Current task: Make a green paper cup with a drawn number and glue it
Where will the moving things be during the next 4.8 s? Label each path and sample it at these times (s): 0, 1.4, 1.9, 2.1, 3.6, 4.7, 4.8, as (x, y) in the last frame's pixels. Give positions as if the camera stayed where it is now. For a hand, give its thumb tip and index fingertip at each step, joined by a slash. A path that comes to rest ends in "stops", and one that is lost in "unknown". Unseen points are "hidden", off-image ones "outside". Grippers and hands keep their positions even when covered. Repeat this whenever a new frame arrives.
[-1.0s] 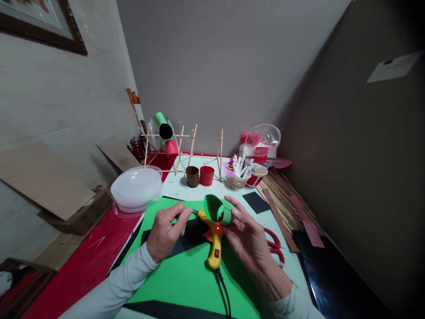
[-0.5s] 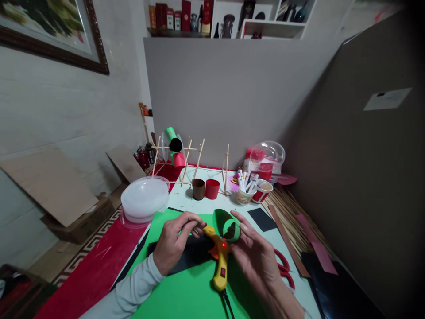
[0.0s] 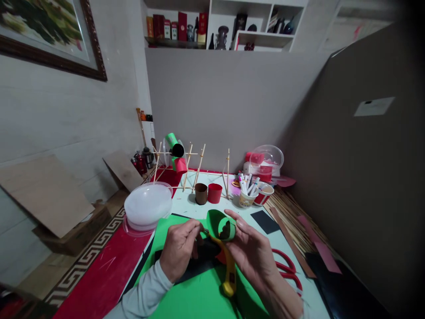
green rolled paper cup: (221, 226) (222, 218) (199, 219) (198, 220) hidden (183, 213) (183, 213)
left hand: (202, 227)/(204, 241) (202, 227)/(195, 195) (208, 234)/(205, 207) (204, 231)/(205, 208) unknown
right hand: (236, 222)/(227, 210) (242, 213)/(232, 206) (224, 218)/(212, 208) (221, 222)/(212, 210) (189, 164)/(190, 160) (181, 172)/(183, 168) (182, 171)/(184, 166)

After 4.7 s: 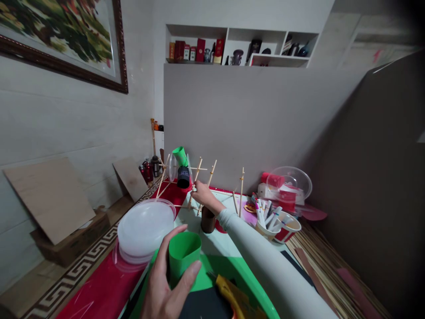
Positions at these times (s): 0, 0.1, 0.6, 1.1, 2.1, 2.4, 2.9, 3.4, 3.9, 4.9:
green rolled paper cup: (185, 256) (185, 256) (188, 260) (191, 261) (194, 264) (195, 264) (193, 265) (193, 264) outside (249, 304)
left hand: (193, 253)/(181, 228) (193, 253)/(182, 228) (198, 258)/(187, 232) (200, 259)/(189, 233) (204, 265)/(192, 235) (205, 268)/(194, 235) (205, 267)/(193, 235) (203, 267)/(193, 234) outside/(229, 282) (241, 311)/outside
right hand: (187, 190)/(190, 185) (188, 189)/(191, 183) (187, 189)/(189, 183) (185, 189)/(185, 182) (184, 165)/(185, 157) unknown

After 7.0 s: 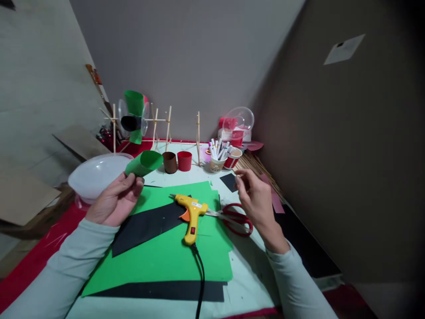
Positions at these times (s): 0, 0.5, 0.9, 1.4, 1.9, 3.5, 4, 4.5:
green rolled paper cup: (144, 164) (143, 165) (144, 167) (145, 168) (149, 172) hidden (148, 171) (144, 173)
left hand: (135, 181)/(132, 173) (126, 172)/(122, 176) (124, 175)/(124, 177) (124, 176)/(126, 177) (130, 178)/(134, 180) unknown
right hand: (239, 178)/(234, 175) (212, 195)/(213, 191) (206, 193)/(208, 183) (212, 184)/(210, 183) (213, 208)/(214, 200) (148, 267)/(145, 249) (211, 235)/(205, 233) (210, 217)/(207, 220)

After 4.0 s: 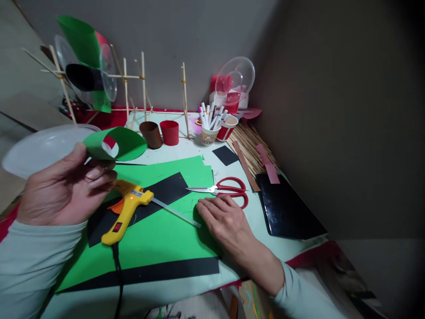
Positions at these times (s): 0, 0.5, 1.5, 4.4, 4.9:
green rolled paper cup: (114, 144) (111, 148) (106, 150) (240, 164) (240, 165)
left hand: (86, 154)/(89, 154) (84, 153)/(84, 151) (75, 157)/(84, 149) (108, 245)/(106, 231) (131, 224)/(128, 225)
right hand: (203, 212)/(197, 211) (202, 194)/(199, 197) (203, 165)/(200, 147) (249, 171)/(244, 164) (232, 196)/(226, 185)

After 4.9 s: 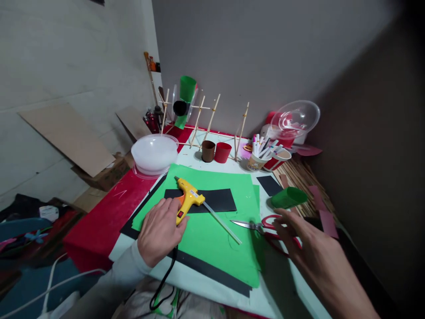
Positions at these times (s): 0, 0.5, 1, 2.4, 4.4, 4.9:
yellow hot glue gun: (188, 198) (143, 212) (110, 205) (123, 199) stops
wide black paper strip: (204, 201) (204, 201) (193, 209) (210, 230) (190, 209) (167, 228)
left hand: (184, 214)/(181, 214) (121, 234)/(126, 224) (83, 219)/(90, 209) (139, 245)/(141, 222) (130, 255)/(140, 242) unknown
right hand: (277, 225)/(271, 213) (265, 233)/(257, 220) (217, 215)/(210, 194) (244, 232)/(233, 233) (212, 222)/(192, 214) (204, 235)/(191, 227)

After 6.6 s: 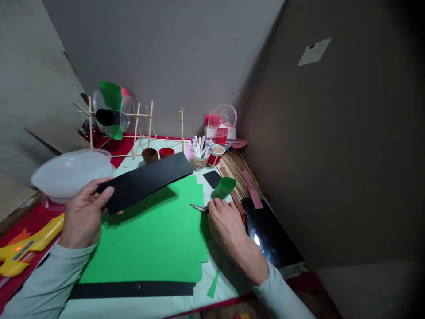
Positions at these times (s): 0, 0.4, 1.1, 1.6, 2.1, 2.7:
wide black paper strip: (147, 181) (87, 151) (37, 136) outside (116, 227) (182, 312)
large cut green paper sheet: (154, 229) (154, 229) (154, 226) (142, 146) (173, 91) (181, 140)
left hand: (119, 188)/(113, 178) (81, 184)/(83, 183) (81, 197)/(77, 186) (76, 204)/(68, 198) (82, 248)/(77, 237) (170, 263)/(181, 262)
right hand: (214, 212)/(210, 211) (186, 188)/(188, 180) (183, 177)/(184, 172) (205, 150)/(206, 149) (259, 103)/(259, 104) (237, 130)/(238, 129)

